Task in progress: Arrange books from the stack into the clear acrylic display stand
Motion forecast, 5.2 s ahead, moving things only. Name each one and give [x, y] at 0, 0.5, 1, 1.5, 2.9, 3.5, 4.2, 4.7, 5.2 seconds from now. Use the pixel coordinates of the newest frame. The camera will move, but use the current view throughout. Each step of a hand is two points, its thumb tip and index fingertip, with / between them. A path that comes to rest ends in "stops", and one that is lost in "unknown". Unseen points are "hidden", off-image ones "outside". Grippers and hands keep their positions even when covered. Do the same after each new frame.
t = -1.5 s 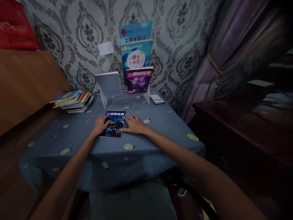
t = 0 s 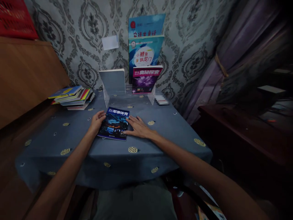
dark blue book with tank cover: [114, 123] [118, 118] [128, 106] [134, 102] [148, 83] [148, 64] [146, 74] [146, 77] [145, 78]
left hand: [107, 116]/[107, 112] [110, 114]/[109, 111] [116, 103]/[116, 100] [123, 101]/[126, 98] [139, 82]/[139, 79] [137, 69]/[139, 64] [135, 76]/[137, 72] [134, 76]/[134, 72] [135, 78]/[136, 78]
right hand: [122, 133]/[125, 119] [127, 125]/[126, 112] [139, 108]/[139, 99] [145, 106]/[142, 105] [158, 86]/[155, 83] [157, 69]/[156, 66] [155, 74]/[153, 74] [156, 77]/[156, 74] [157, 78]/[154, 76]

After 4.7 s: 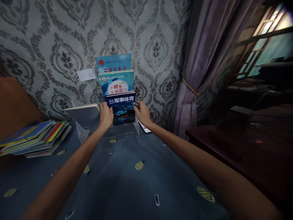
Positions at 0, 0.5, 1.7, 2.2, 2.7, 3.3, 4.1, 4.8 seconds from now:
left hand: [110, 108]/[110, 104] [111, 110]/[112, 109] [111, 109]/[112, 109] [111, 109]/[112, 108] [111, 110]/[112, 109] [112, 112]/[111, 108] [94, 151]/[98, 143] [52, 137]/[54, 134]
right hand: [134, 107]/[133, 103] [135, 107]/[132, 105] [135, 107]/[133, 108] [134, 107]/[134, 109] [135, 108]/[134, 110] [136, 109]/[134, 109] [108, 145]/[115, 151] [99, 156]/[109, 161]

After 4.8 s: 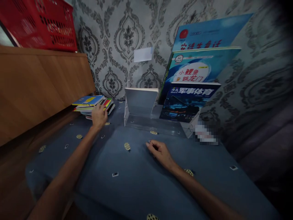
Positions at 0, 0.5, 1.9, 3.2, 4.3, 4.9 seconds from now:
light blue book with yellow heart: [88, 101] [88, 101] [92, 122] [128, 155] [128, 157] [129, 158]
left hand: [106, 110]/[107, 108] [99, 104]/[94, 102] [100, 133]/[103, 124] [118, 141]/[121, 137] [117, 140]/[118, 139] [121, 144]/[123, 143]
right hand: [145, 143]/[153, 152] [145, 142]/[154, 151] [145, 142]/[154, 151] [139, 155]/[136, 148] [143, 150]/[138, 146] [145, 149]/[139, 146]

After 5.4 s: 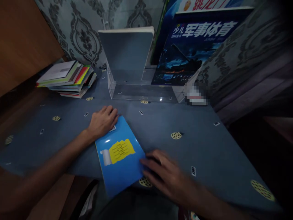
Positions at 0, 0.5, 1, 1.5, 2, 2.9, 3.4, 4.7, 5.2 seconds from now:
light blue book with yellow heart: [119, 154] [124, 141] [124, 138] [125, 138] [124, 139] [129, 138] [131, 138] [134, 149] [155, 138]
left hand: [118, 115]/[115, 115] [139, 103]/[137, 104] [126, 110]/[126, 112] [125, 110]/[126, 110] [123, 111]/[126, 110] [118, 111]/[115, 111] [119, 111]/[114, 112] [132, 181]/[142, 157] [139, 141]/[136, 139]
right hand: [145, 170]/[139, 162] [132, 179]/[130, 163] [126, 137]/[123, 125] [142, 131]/[140, 117] [140, 150]/[134, 136] [143, 166]/[134, 157] [139, 174]/[133, 145] [125, 121]/[118, 114] [140, 115]/[131, 128]

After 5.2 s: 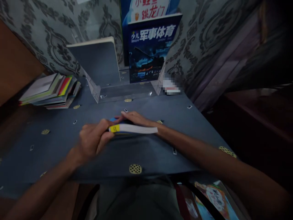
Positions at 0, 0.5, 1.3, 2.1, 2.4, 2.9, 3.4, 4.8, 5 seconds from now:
light blue book with yellow heart: [130, 127] [105, 104] [112, 129] [113, 128] [112, 127] [111, 128] [111, 128] [107, 132] [112, 133]
left hand: [113, 131]/[115, 132] [81, 77]/[91, 91] [107, 113]/[107, 111] [117, 111]/[119, 108] [115, 110]/[116, 107] [115, 111]/[116, 108] [115, 111]/[116, 109] [109, 109]/[108, 107] [121, 115]/[117, 109]
right hand: [119, 112]/[116, 125] [123, 117]/[121, 116] [131, 116]/[133, 119] [131, 113]/[122, 110] [129, 113]/[120, 111] [127, 155]/[118, 150] [126, 151]/[123, 154] [129, 105]/[124, 104] [129, 104]/[125, 105]

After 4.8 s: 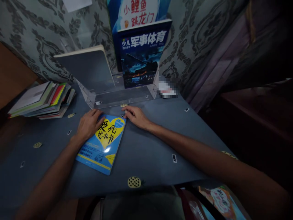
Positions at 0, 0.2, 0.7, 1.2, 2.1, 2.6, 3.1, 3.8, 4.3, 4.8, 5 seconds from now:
light blue book with yellow heart: [103, 142] [108, 144] [103, 139] [103, 139] [103, 139] [103, 139] [103, 139] [103, 143] [102, 141] [114, 142] [117, 137]
left hand: [104, 117]/[103, 115] [116, 123]/[112, 117] [124, 127]/[120, 122] [124, 126]/[122, 123] [106, 125]/[108, 118] [107, 168]/[110, 150] [103, 165]/[111, 150] [97, 133]/[95, 123] [92, 126]/[91, 121] [106, 126]/[104, 120] [106, 121]/[104, 116]
right hand: [125, 112]/[120, 111] [125, 111]/[121, 111] [126, 110]/[123, 113] [127, 109]/[123, 113] [122, 122]/[117, 122] [116, 141]/[108, 141] [114, 157]/[104, 159] [116, 142]/[113, 134] [119, 141]/[114, 131] [120, 136]/[117, 125] [122, 127]/[126, 109]

